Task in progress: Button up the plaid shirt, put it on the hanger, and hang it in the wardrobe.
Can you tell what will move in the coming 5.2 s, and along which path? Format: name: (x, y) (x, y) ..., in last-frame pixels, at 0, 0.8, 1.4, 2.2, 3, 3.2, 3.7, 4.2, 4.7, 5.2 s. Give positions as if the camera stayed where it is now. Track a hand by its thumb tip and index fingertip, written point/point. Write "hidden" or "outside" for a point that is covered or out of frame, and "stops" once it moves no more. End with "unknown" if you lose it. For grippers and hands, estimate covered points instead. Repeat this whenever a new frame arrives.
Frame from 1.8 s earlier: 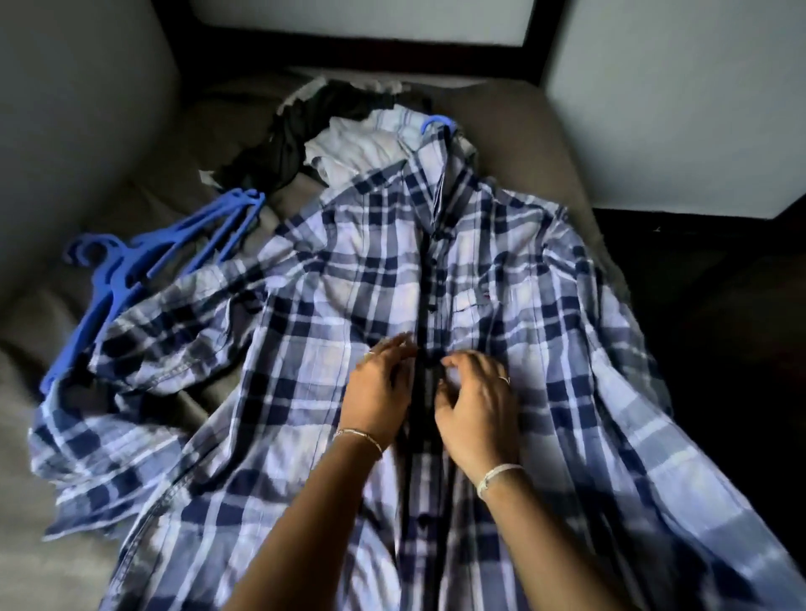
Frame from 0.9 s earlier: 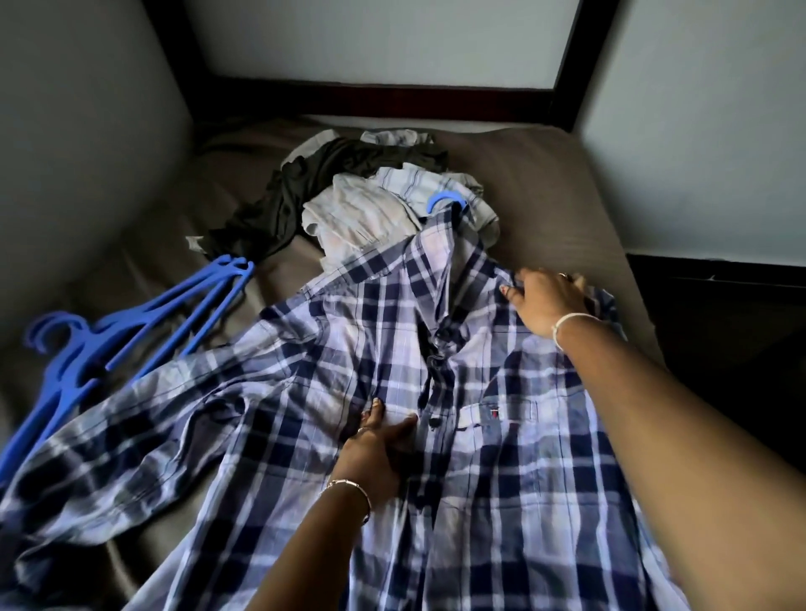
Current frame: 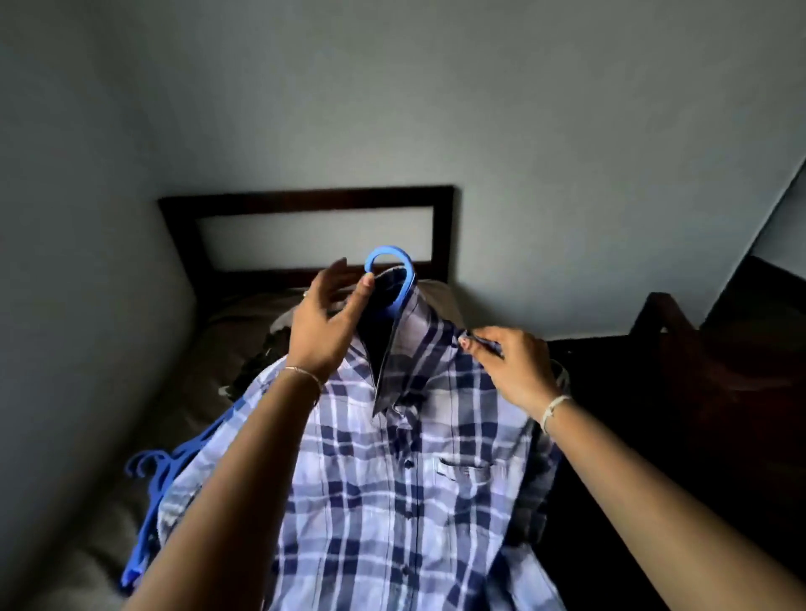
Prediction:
purple plaid shirt: (397, 479) (565, 290) (638, 214) (678, 257) outside outside hidden hidden hidden hidden
blue plastic hanger: (398, 296) (696, 26) outside outside hidden hidden hidden hidden hidden hidden
left hand: (375, 279)/(355, 265) outside outside outside unknown
right hand: (460, 338)/(467, 336) outside outside outside unknown

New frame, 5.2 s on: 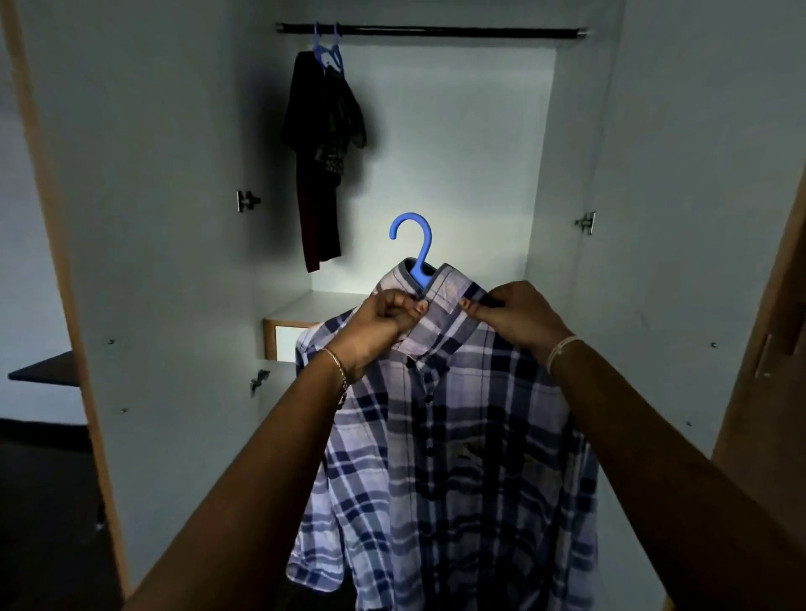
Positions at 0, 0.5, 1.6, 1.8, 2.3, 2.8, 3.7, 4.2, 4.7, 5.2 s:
purple plaid shirt: (447, 454) (458, 393) (396, 274) (402, 259) (413, 237) (404, 211) (381, 162) (378, 160) (375, 166) (373, 183)
blue plastic hanger: (419, 268) (429, 255) (386, 181) (389, 173) (385, 157) (385, 130) (369, 33) (372, 31) (363, 48) (363, 43)
left hand: (427, 312)/(423, 313) (423, 292)/(424, 297) (390, 211)/(370, 204) (371, 201)/(363, 195) (414, 166)/(410, 180) (403, 141)/(400, 143) (368, 99)/(377, 108) (367, 97)/(372, 102) (370, 113)/(374, 118) (370, 145)/(374, 152)
right hand: (458, 299)/(482, 327) (460, 280)/(469, 298) (418, 218)/(412, 211) (423, 204)/(414, 200) (415, 178)/(414, 168) (391, 152)/(388, 148) (376, 68)/(376, 64) (372, 60)/(373, 56) (368, 83)/(368, 73) (368, 131)/(378, 122)

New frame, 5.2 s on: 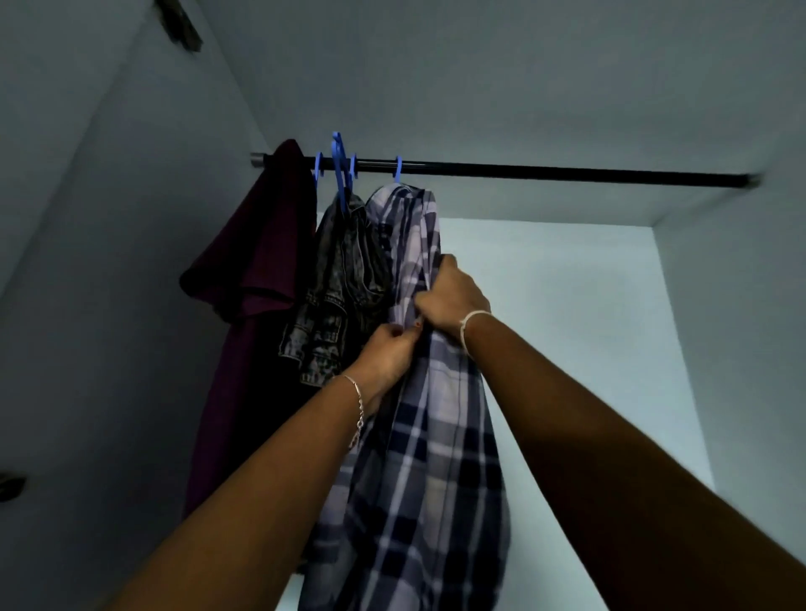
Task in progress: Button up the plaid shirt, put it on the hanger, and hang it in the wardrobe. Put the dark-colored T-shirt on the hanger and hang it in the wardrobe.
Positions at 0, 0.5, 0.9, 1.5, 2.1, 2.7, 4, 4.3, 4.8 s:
purple plaid shirt: (422, 416) (459, 475) (669, 486) hidden hidden hidden hidden hidden hidden
left hand: (420, 320)/(426, 338) (495, 533)/(458, 500) unknown
right hand: (417, 290)/(438, 274) (473, 482)/(497, 419) unknown

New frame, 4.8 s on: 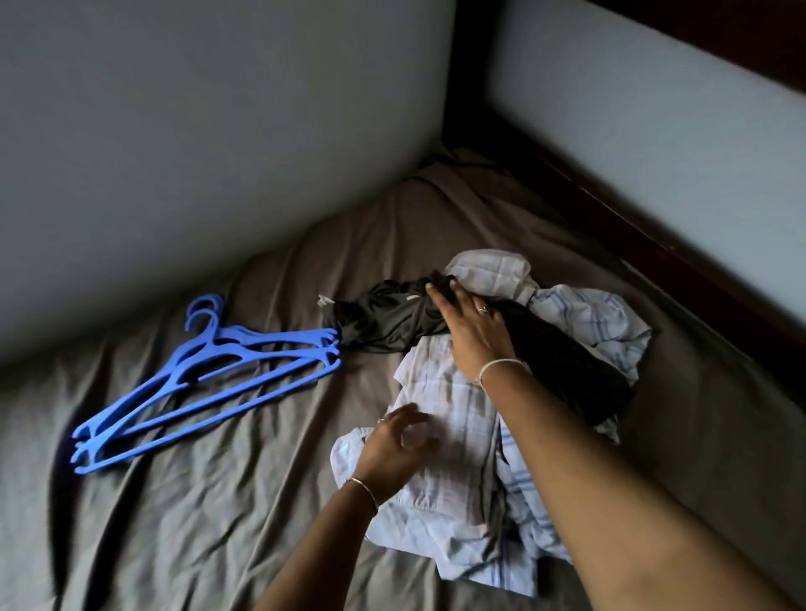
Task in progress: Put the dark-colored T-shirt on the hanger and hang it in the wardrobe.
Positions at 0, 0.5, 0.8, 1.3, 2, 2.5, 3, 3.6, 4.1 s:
dark printed T-shirt: (485, 328) (451, 336) (460, 432) hidden hidden hidden hidden hidden hidden
left hand: (442, 444)/(434, 419) (391, 446)/(368, 410) (369, 427)/(317, 315) unknown
right hand: (459, 330)/(434, 283) (449, 339)/(461, 335) (444, 351)/(427, 333) unknown

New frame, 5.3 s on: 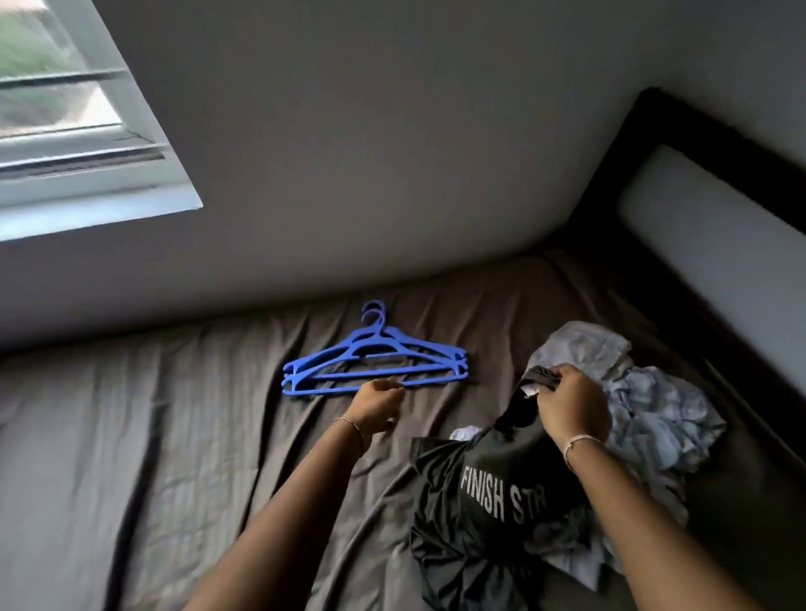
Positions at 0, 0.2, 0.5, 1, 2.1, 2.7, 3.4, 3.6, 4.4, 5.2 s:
dark printed T-shirt: (491, 504) (480, 487) (478, 468) (480, 474) outside outside hidden hidden hidden hidden
blue plastic hanger: (375, 362) (375, 362) (375, 362) (378, 365) (534, 393) outside hidden hidden hidden hidden
left hand: (403, 392)/(409, 390) (378, 383)/(368, 371) (359, 377)/(345, 345) (342, 382)/(349, 366) (405, 351)/(380, 362) unknown
right hand: (540, 384)/(544, 375) (485, 385)/(487, 384) (452, 400)/(453, 401) (459, 392)/(462, 395) outside unknown

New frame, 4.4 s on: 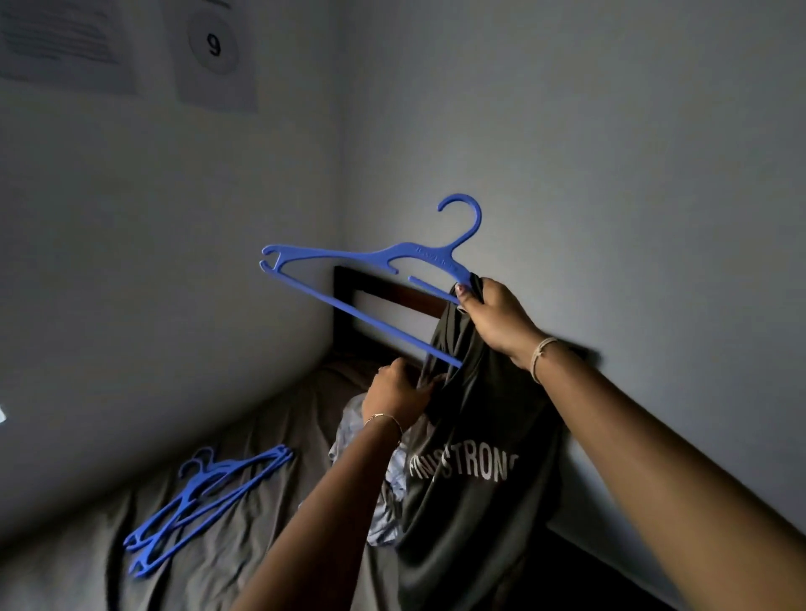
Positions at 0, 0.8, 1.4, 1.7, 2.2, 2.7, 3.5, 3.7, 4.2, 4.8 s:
dark printed T-shirt: (479, 466) (501, 459) (484, 469) (478, 471) (495, 483) (496, 489) (526, 518) (526, 529) (517, 584) outside
blue plastic hanger: (422, 277) (462, 272) (474, 327) (499, 347) (516, 351) (505, 357) (510, 372) (510, 377) (502, 388) (386, 389)
left hand: (442, 373)/(418, 373) (425, 380)/(419, 370) (374, 345)/(387, 344) (360, 320)/(388, 337) (373, 326)/(372, 342) (382, 336)/(364, 343) (456, 369)/(449, 373) (511, 368)/(503, 354) (501, 379)/(498, 368) (367, 387)/(370, 371)
right hand: (457, 283)/(460, 301) (495, 284)/(496, 300) (512, 349)/(506, 326) (531, 373)/(521, 347) (541, 363)/(534, 341) (543, 368)/(540, 342) (541, 376)/(547, 373) (537, 381)/(544, 378) (558, 353)/(549, 388) (432, 440)/(433, 400)

